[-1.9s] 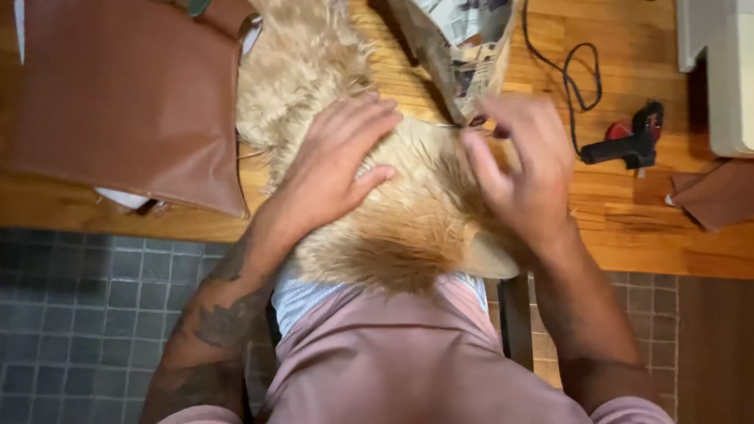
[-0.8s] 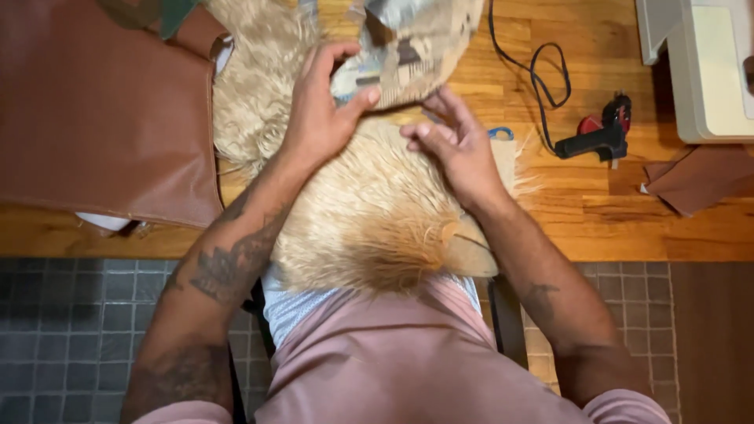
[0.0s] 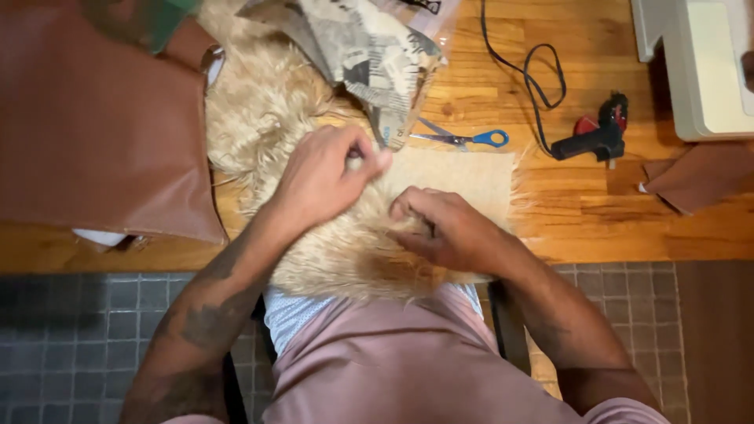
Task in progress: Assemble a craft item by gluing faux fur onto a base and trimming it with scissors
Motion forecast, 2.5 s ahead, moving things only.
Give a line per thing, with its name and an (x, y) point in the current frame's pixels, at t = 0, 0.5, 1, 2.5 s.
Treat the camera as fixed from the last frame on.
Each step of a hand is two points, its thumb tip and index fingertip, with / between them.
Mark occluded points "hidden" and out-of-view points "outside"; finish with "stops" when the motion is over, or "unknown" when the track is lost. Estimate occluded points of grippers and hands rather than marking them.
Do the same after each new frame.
beige faux fur panel: (377, 230) (368, 241) (294, 315) (324, 130)
left hand: (389, 161)/(368, 160) (339, 261)/(346, 236) (166, 355)/(167, 327) outside
right hand: (393, 241)/(398, 219) (416, 251)/(438, 251) (529, 244)/(503, 254) (437, 60)/(446, 45)

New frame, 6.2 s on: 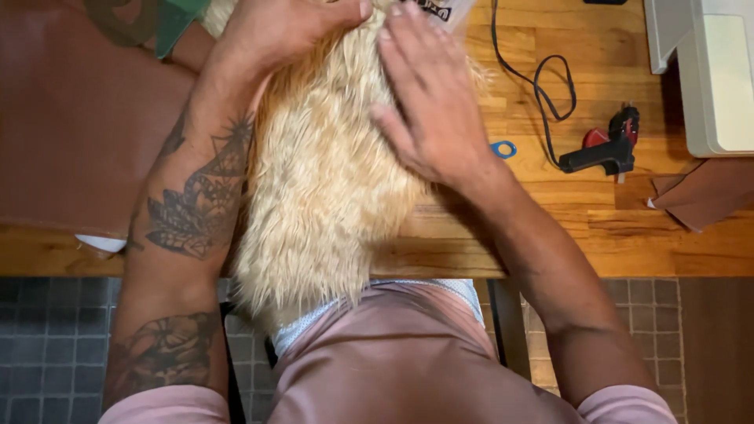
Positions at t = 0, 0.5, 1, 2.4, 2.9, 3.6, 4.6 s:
newspaper-print fabric base: hidden hidden hidden (393, 18) (417, 89) (405, 116) (418, 119)
beige faux fur panel: (330, 165) (333, 159) (362, 180) (329, 147) (233, 127) (246, 130) (246, 130)
black and red hot glue gun: (611, 148) (611, 148) (611, 148) (611, 148) (611, 148) (611, 148) (715, 174)
right hand: (381, 97)/(385, 29) (386, 109)/(418, 24) (418, 84)/(432, 58) (417, 83)/(431, 104) (453, 112)/(447, 97) (560, 112)/(580, 113) (668, 158)/(681, 148)

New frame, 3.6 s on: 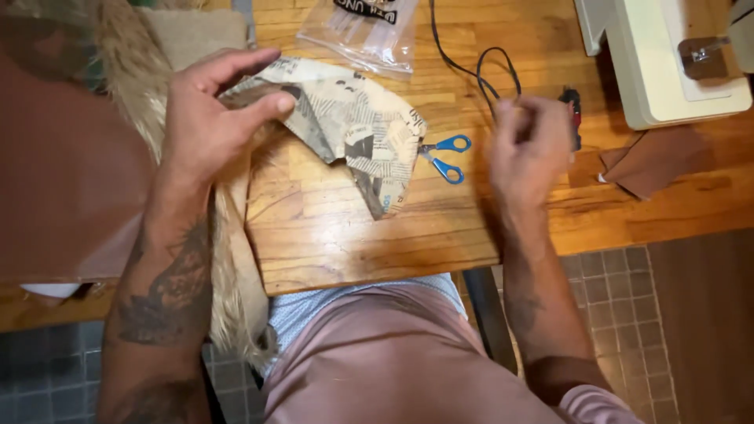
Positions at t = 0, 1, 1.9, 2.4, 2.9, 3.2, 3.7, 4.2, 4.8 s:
black and red hot glue gun: (571, 118) (645, 145) (397, 178) (387, 172) (400, 166) (410, 158) (425, 143) (432, 137) (448, 130)
left hand: (293, 97)/(276, 50) (315, 181)/(295, 153) (320, 175)/(308, 164) stops
right hand: (501, 103)/(519, 102) (603, 136)/(614, 125) (384, 197)/(375, 193) (365, 187)/(377, 194) (382, 180)/(391, 184) (393, 171)/(402, 195) (412, 157)/(418, 185) (427, 150)/(422, 169) (444, 143)/(442, 182)

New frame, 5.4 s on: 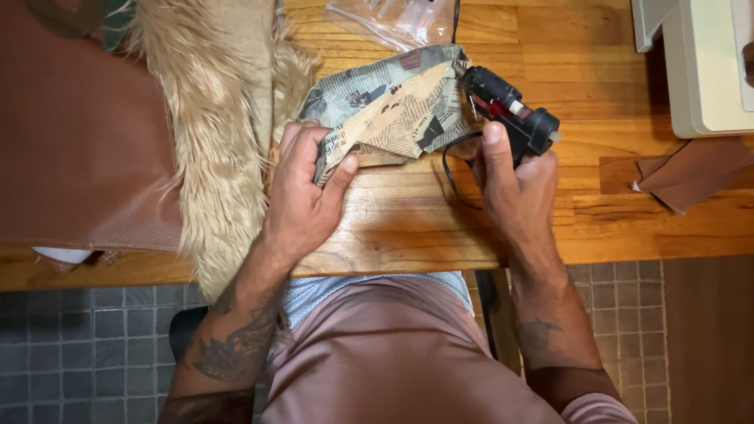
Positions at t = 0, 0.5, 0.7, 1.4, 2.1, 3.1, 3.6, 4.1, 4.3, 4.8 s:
newspaper-print fabric base: (386, 106) (383, 106) (383, 106) (383, 108) (400, 114) (434, 136) stops
beige faux fur panel: (220, 124) (220, 124) (220, 124) (220, 124) (220, 124) (220, 124) (215, 131) (208, 140) (205, 145) (372, 287)
black and red hot glue gun: (509, 112) (483, 122) (486, 119) (507, 115) (557, 102) (540, 111) stops
left hand: (350, 157)/(339, 147) (350, 156)/(337, 147) (349, 155)/(338, 146) (348, 155)/(337, 146) (353, 116)/(344, 52) (284, 51)/(285, 8) unknown
right hand: (495, 124)/(477, 172) (471, 141)/(450, 163) (480, 133)/(464, 171) (499, 137)/(491, 165) (572, 127)/(583, 82) (516, 186)/(540, 125) (494, 179)/(531, 113) (511, 202)/(558, 151) (344, 253)/(353, 152) (323, 263)/(349, 166)

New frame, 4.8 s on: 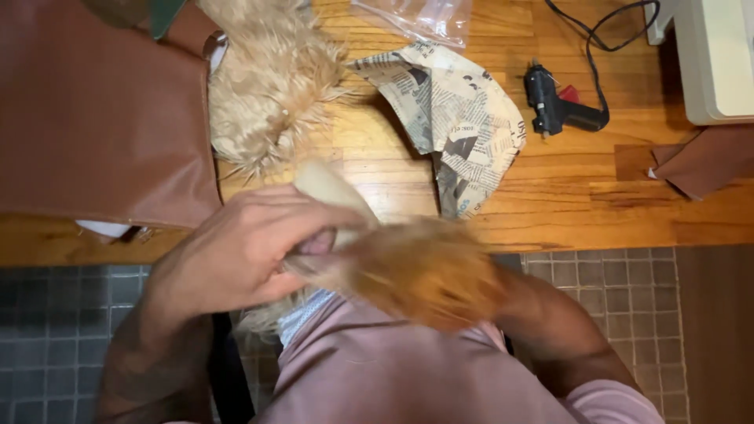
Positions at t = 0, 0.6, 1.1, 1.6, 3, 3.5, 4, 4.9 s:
newspaper-print fabric base: (450, 115) (450, 115) (450, 115) (450, 115) (450, 115) (450, 115) (462, 29) (468, 34)
beige faux fur panel: (395, 265) (484, 253) (454, 210) (461, 194) (445, 197) (445, 179) (452, 171) (448, 173)
left hand: (342, 264)/(355, 227) (482, 232)/(467, 224) (440, 129)/(440, 137) (422, 111)/(416, 125) (422, 98)/(416, 87) (439, 66)/(433, 56) (435, 63)/(426, 67) (430, 62)/(430, 53)
right hand: (355, 227)/(381, 137) (613, 275)/(613, 225) (537, 194)/(539, 207) (572, 168)/(577, 156) (527, 175)/(532, 184) (531, 151)/(551, 158) (536, 143)/(560, 153) (533, 147)/(558, 163)

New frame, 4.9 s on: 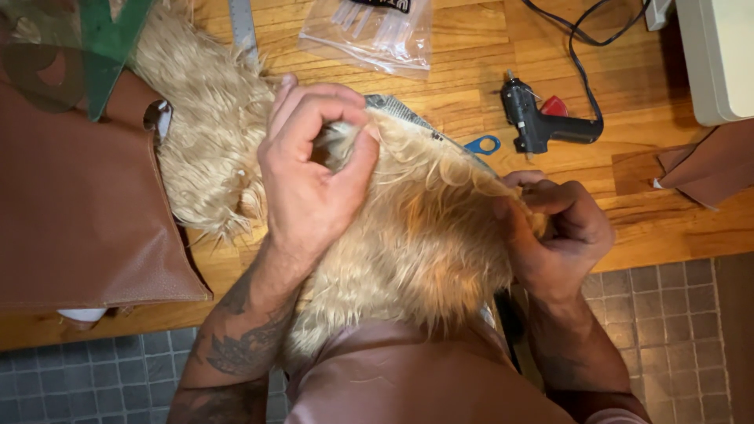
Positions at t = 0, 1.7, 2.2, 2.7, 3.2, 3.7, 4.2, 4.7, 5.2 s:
newspaper-print fabric base: (395, 111) (441, 147) (403, 112) (402, 112) (434, 132) (407, 115) stops
left hand: (368, 129)/(364, 122) (409, 134)/(378, 118) (416, 134)/(383, 116) (417, 132)/(384, 115) (417, 134)/(382, 117) (430, 144)/(381, 118) (431, 135)/(382, 122) stops
right hand: (501, 200)/(531, 218) (442, 204)/(508, 229) (504, 190)/(518, 213) (506, 197)/(522, 216) (484, 205)/(521, 241) (508, 177)/(521, 198) (501, 184)/(516, 206) stops

